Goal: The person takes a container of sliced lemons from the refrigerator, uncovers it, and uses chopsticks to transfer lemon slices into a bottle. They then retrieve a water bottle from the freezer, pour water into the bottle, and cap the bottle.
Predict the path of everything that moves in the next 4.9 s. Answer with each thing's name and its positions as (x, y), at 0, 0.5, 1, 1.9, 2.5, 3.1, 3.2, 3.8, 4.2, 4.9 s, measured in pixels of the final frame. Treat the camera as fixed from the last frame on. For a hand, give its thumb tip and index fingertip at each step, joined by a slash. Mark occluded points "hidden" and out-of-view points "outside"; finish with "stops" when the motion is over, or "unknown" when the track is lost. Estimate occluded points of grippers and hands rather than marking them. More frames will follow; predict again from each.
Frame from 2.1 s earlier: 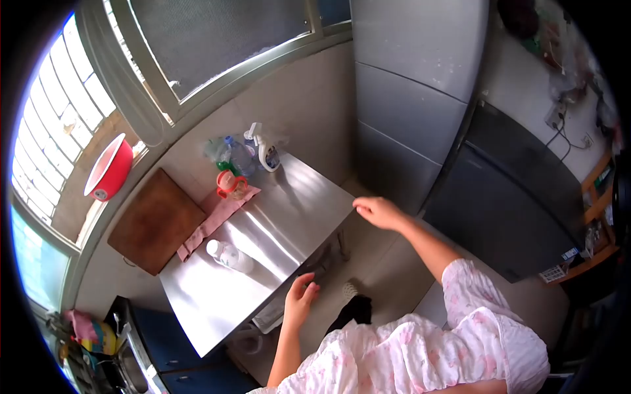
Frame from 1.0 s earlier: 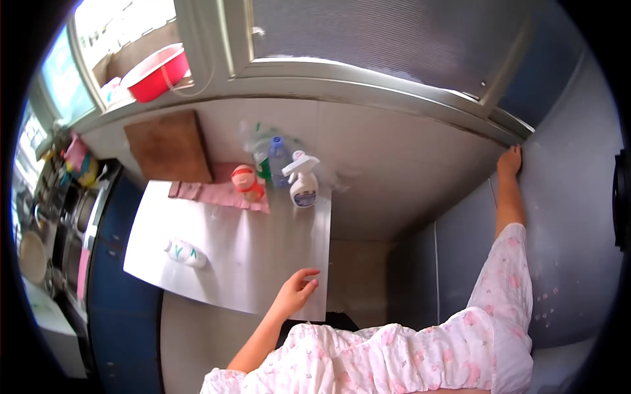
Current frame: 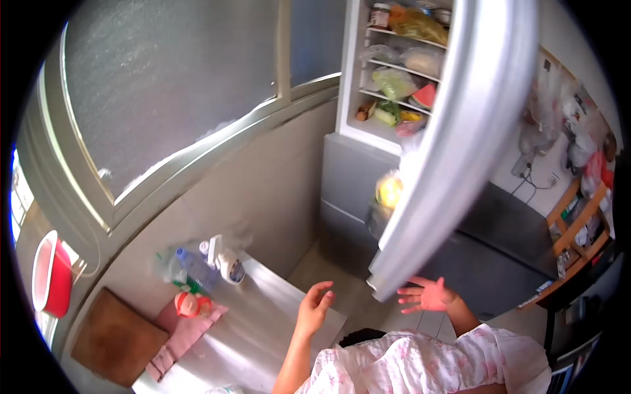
grey upper refrigerator door: (468, 138) (544, 171) (537, 179) stops
round clear container of lemon slices: (411, 116) (411, 116) (411, 116) (411, 116) (411, 116) (403, 116) (402, 116) (335, 228) (286, 334) (270, 342)
round brown lid: hidden hidden hidden hidden hidden hidden hidden (335, 215) (283, 332) (270, 341)
left hand: (331, 293)/(330, 283) (336, 295)/(336, 287) (323, 295)/(322, 289) (308, 283)/(308, 279) (309, 251)/(307, 248) (315, 252)/(314, 251) (315, 257)/(314, 255) (300, 308)/(300, 302) (279, 353)/(267, 348) (265, 344)/(249, 331)
right hand: (444, 277)/(406, 279) (488, 295)/(472, 286) (414, 258)/(392, 264) (402, 141)/(399, 141) (409, 103)/(418, 105) (410, 106)/(417, 110) (410, 107)/(417, 111) (357, 218)/(352, 221) (304, 322)/(299, 324) (455, 284)/(444, 286)

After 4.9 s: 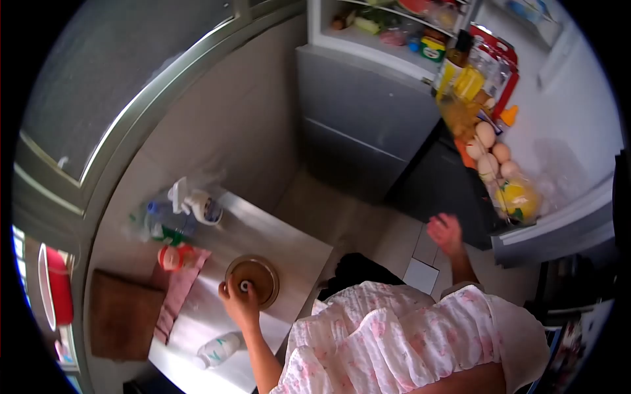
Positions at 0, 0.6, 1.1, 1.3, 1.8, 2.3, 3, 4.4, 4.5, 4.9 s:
grey upper refrigerator door: (552, 108) (544, 137) (380, 21) (368, 14) (399, 7) (358, 43) stops
round brown lid: (251, 283) (251, 283) (251, 283) (251, 283) (251, 283) (251, 283) (251, 285) (242, 230) (244, 231) (247, 237)
left hand: (248, 287)/(230, 276) (249, 287)/(230, 275) (248, 286)/(232, 275) (249, 286)/(235, 275) (249, 286)/(233, 279) (248, 285)/(233, 277) (247, 303)/(242, 308) (279, 293)/(238, 314) (284, 297)/(245, 319) (330, 357)/(313, 383)
right hand: (453, 215)/(441, 214) (465, 216)/(444, 201) (341, 129)/(329, 133) (340, 120)/(334, 121) (379, 73)/(374, 55) (355, 91)/(350, 74) (254, 267)/(255, 258) (246, 210)/(239, 224) (248, 208)/(243, 221) (250, 220)/(256, 215)

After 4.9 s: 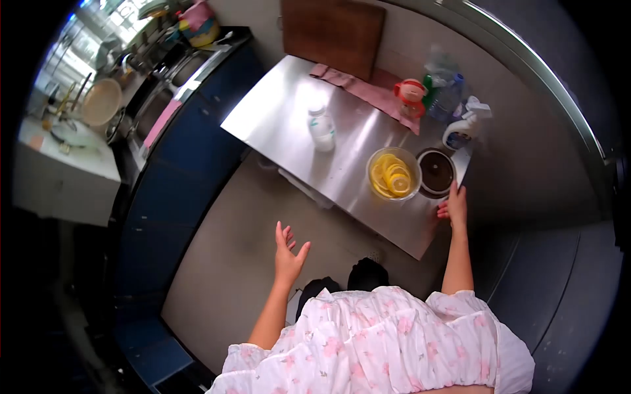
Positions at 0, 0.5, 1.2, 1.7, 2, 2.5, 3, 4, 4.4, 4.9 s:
pair of brown chopsticks: hidden hidden hidden hidden hidden hidden hidden outside outside (279, 343)
left hand: (308, 245)/(278, 222) (207, 337)/(200, 334) (181, 390)/(183, 391) outside outside outside outside outside outside (266, 324)/(279, 330)
right hand: (454, 180)/(453, 186) (237, 256)/(237, 247) (142, 344)/(142, 343) outside outside outside outside outside outside (277, 342)/(279, 339)

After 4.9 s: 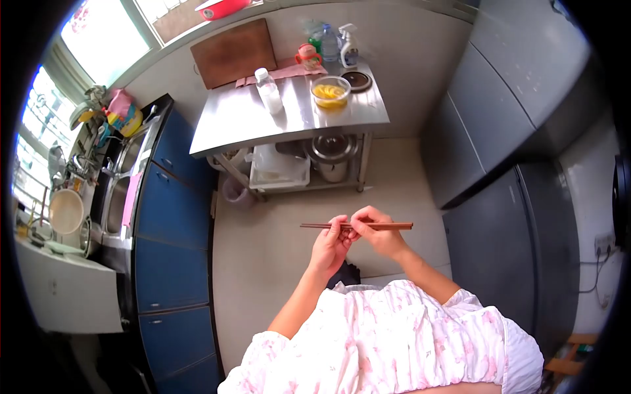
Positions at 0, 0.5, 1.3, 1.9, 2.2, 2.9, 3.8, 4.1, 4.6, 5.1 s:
pair of brown chopsticks: (357, 227) (361, 85) (345, 72) (340, 69) (335, 69) (354, 81) (363, 71) (361, 55) (341, 40) (303, 71)
small bottle with teal markings: (269, 94) (269, 94) (269, 94) (269, 94) (269, 94) (269, 94) (269, 94) (269, 93) (287, 87) (296, 90)
white bottle cap: (261, 75) (261, 75) (261, 75) (261, 75) (261, 75) (261, 75) (261, 75) (259, 79) (281, 75) (299, 64)
left hand: (331, 217)/(346, 216) (311, 129)/(316, 129) (323, 105)/(311, 104) (323, 105)/(311, 104) (323, 105)/(311, 104) (323, 104)/(311, 104) (265, 79)/(253, 71) (270, 80)/(257, 75) (295, 76)/(279, 71) (306, 84)/(291, 76)
right hand: (354, 222)/(354, 221) (366, 77)/(362, 82) (342, 68)/(342, 71) (336, 66)/(337, 69) (328, 68)/(329, 70) (359, 75)/(358, 78) (368, 62)/(366, 68) (365, 45)/(362, 51) (328, 39)/(331, 40) (301, 76)/(291, 68)

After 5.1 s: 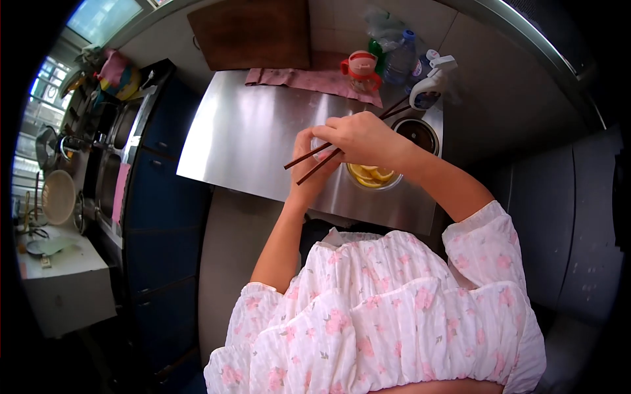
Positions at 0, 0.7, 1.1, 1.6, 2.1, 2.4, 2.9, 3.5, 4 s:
pair of brown chopsticks: (340, 144) (394, 128) (416, 190) (476, 175) (432, 169) (433, 161) (437, 165) (414, 201) (417, 199)
small bottle with teal markings: (322, 156) (310, 152) (309, 157) stops
white bottle cap: (338, 137) (395, 136) (411, 193) stops
left hand: (340, 155)/(321, 133) (329, 154)/(313, 130) (319, 161)/(293, 126) (321, 173)/(289, 128) (280, 174)/(255, 151) (289, 177)/(273, 159) (327, 186)/(323, 176) (363, 179)/(366, 174) (370, 156)/(371, 148)
right hand: (334, 152)/(321, 134) (396, 144)/(396, 119) (413, 203)/(419, 187) (497, 162)/(480, 157) (424, 165)/(422, 164) (432, 149)/(429, 154) (437, 156)/(434, 159) (408, 201)/(410, 199) (410, 198)/(412, 195)

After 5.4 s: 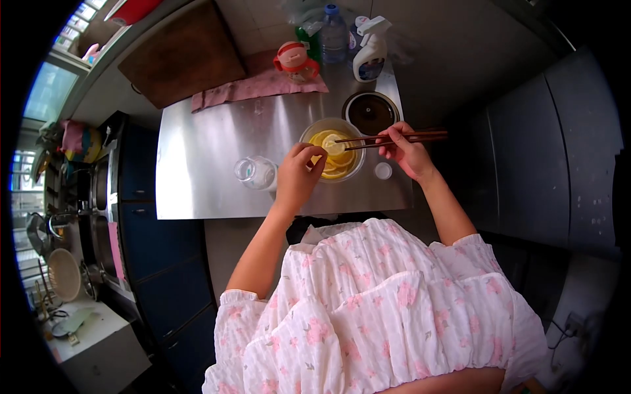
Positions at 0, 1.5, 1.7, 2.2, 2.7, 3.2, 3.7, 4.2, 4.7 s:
pair of brown chopsticks: (391, 139) (392, 140) (387, 136) (398, 128) (401, 128) (398, 119) (283, 103) (254, 123) (267, 95)
small bottle with teal markings: (257, 173) (257, 173) (257, 173) (257, 173) (257, 173) (257, 173) (251, 179) (271, 165) (277, 162)
lemon slice: (333, 145) (320, 134) (329, 145) (337, 149) (339, 146) (340, 136) (227, 169) (248, 175) (256, 162)
left hand: (324, 159)/(323, 153) (312, 146)/(313, 144) (317, 150)/(319, 149) (324, 152)/(322, 151) (324, 156)/(322, 151) (321, 169)/(317, 155) (266, 183)/(227, 177) (286, 165)/(251, 154) (294, 160)/(261, 146)
right hand: (391, 131)/(388, 137) (385, 144)/(380, 139) (401, 133)/(392, 133) (397, 120)/(389, 126) (400, 120)/(394, 125) (394, 110)/(390, 115) (266, 106)/(268, 111) (239, 152)/(250, 150) (247, 117)/(255, 121)

